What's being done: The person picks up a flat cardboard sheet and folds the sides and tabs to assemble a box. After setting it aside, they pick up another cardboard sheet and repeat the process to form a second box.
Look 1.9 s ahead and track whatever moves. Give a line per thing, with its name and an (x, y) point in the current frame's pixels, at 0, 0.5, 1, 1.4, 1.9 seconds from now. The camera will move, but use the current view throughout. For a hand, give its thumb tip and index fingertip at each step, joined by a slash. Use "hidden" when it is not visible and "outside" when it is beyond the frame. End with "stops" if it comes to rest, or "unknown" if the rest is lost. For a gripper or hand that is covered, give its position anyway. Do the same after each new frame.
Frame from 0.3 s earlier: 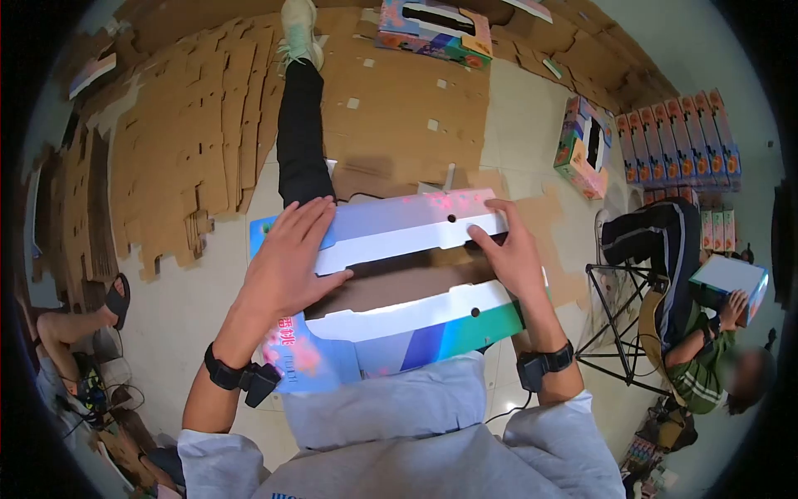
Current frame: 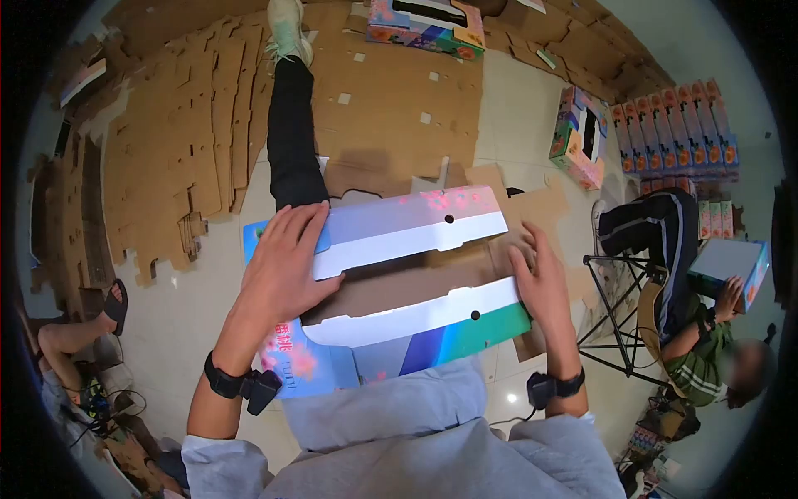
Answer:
left hand: (333, 275)/(326, 205) (331, 256)/(351, 195) (326, 262)/(351, 200) (323, 258)/(344, 195) (324, 262)/(343, 198)
right hand: (513, 251)/(524, 235) (540, 289)/(529, 275) (524, 233)/(528, 222) (506, 182)/(510, 168) (522, 177)/(511, 173)

